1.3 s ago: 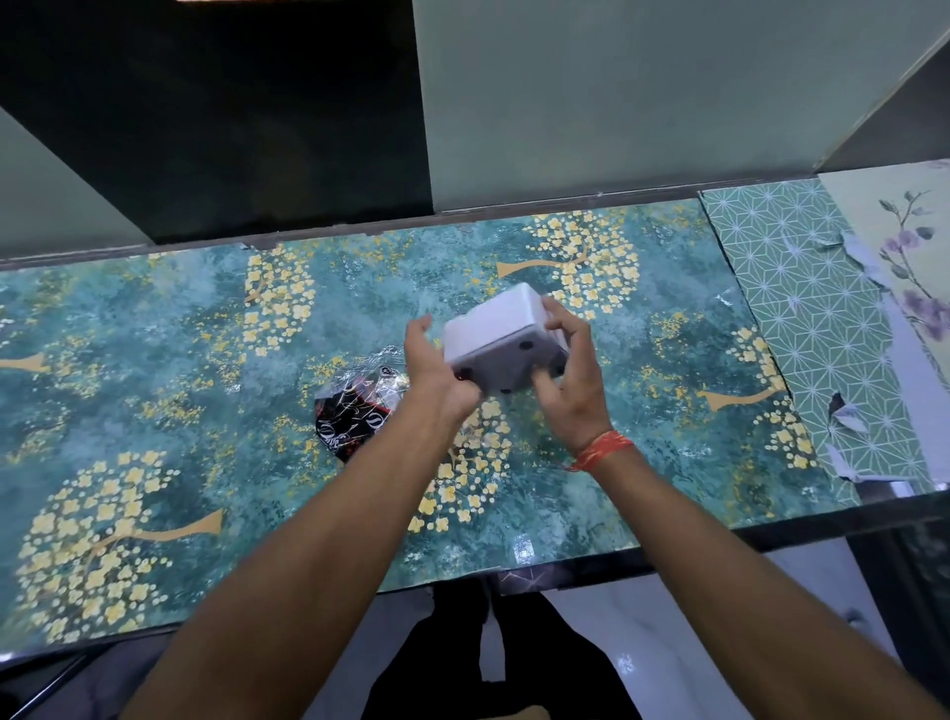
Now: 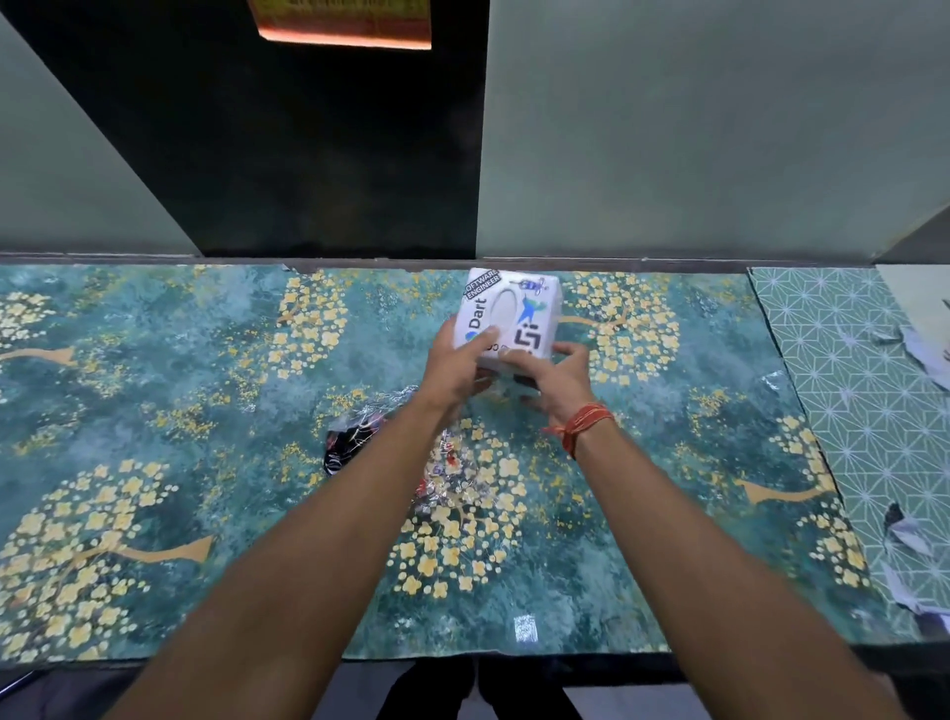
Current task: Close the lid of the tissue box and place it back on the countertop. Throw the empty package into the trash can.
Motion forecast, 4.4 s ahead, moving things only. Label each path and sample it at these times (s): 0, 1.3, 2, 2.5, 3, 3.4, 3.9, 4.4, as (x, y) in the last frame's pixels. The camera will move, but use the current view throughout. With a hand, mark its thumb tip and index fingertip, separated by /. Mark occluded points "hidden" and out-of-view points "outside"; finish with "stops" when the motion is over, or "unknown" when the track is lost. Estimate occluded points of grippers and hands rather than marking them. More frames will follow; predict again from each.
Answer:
empty clear and black plastic package: (398, 448) (398, 493) (484, 585) outside outside outside outside outside
left hand: (499, 333)/(488, 323) (378, 432)/(363, 428) (422, 520)/(422, 513) outside outside outside outside (727, 687)/(732, 673)
right hand: (502, 357)/(545, 351) (454, 485)/(475, 510) (536, 514)/(543, 494) outside outside outside outside outside/(793, 708)

